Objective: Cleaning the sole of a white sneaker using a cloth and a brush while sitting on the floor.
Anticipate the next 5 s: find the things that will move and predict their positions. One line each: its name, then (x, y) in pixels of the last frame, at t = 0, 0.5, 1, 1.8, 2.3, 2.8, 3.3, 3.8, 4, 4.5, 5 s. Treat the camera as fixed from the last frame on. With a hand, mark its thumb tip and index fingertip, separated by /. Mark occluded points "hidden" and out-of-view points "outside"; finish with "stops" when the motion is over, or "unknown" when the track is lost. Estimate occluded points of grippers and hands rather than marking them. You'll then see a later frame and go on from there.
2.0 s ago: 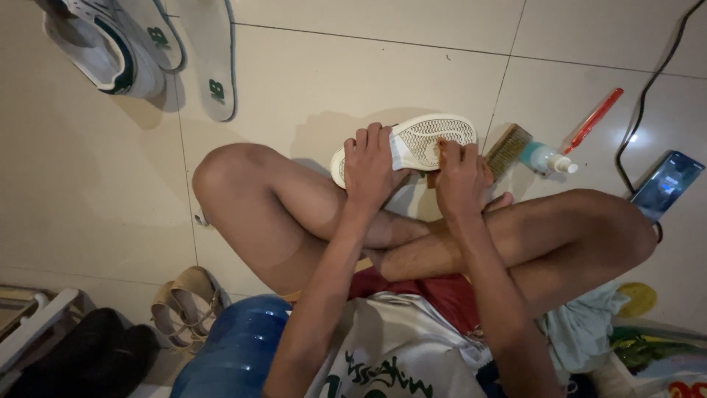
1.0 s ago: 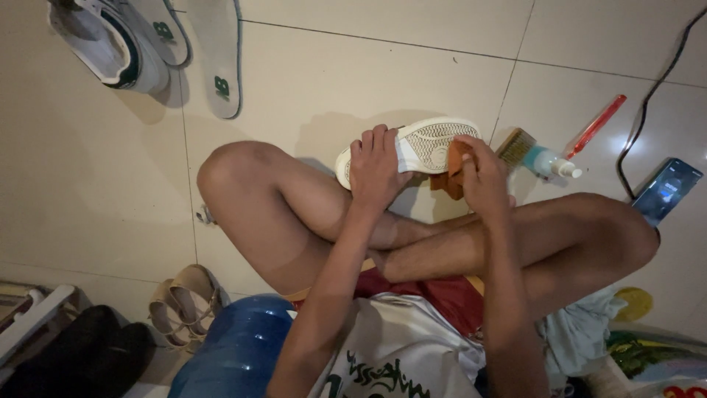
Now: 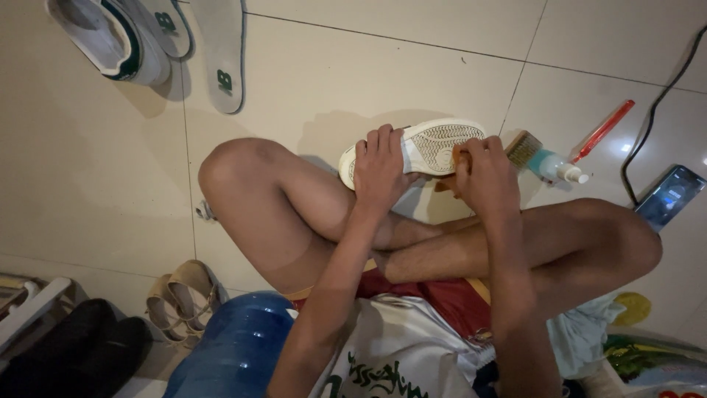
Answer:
right hand: (466, 161)/(465, 152) (462, 160)/(462, 154) (455, 164)/(456, 154) (459, 165)/(463, 166) (443, 182)/(454, 145) (455, 155)/(454, 143) (467, 156)/(466, 151) (464, 160)/(459, 155) (462, 163)/(461, 155) (458, 158)/(457, 150) (461, 157)/(458, 142)

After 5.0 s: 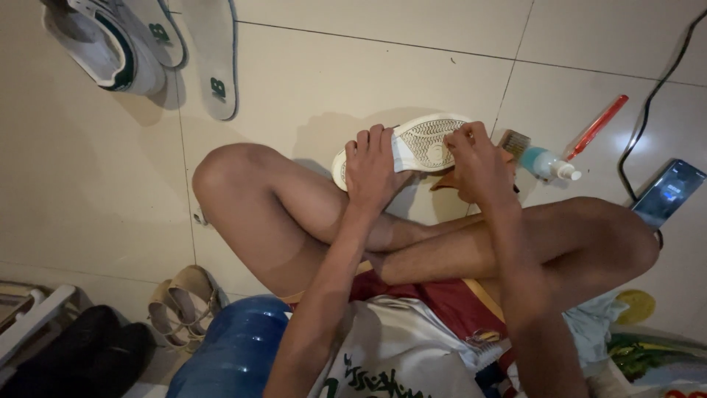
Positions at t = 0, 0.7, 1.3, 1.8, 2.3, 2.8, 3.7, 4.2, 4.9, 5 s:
right hand: (453, 154)/(449, 139) (472, 138)/(472, 132) (467, 154)/(470, 147) (460, 154)/(457, 148) (461, 156)/(461, 153) (460, 160)/(455, 153) (459, 167)/(454, 162) (455, 162)/(452, 156) stops

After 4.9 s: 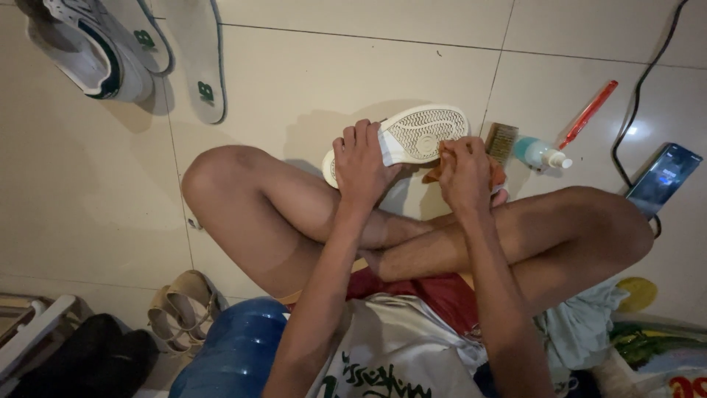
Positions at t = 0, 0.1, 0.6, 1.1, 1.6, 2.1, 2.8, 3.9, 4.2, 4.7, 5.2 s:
right hand: (445, 154)/(445, 144) (444, 155)/(443, 146) (444, 162)/(439, 141) (444, 137)/(446, 133) (447, 166)/(440, 132) (442, 141)/(439, 133) (442, 150)/(438, 125) (460, 144)/(459, 138) (457, 147)/(455, 139) (450, 163)/(446, 151) (444, 165)/(442, 152)

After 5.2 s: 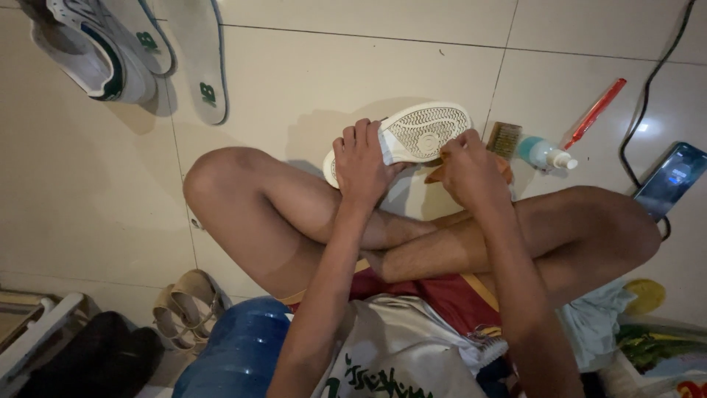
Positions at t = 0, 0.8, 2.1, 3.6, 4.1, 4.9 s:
right hand: (447, 167)/(445, 153) (452, 156)/(446, 148) (444, 148)/(441, 143) (448, 148)/(443, 140) (443, 139)/(443, 138) (442, 141)/(440, 134)

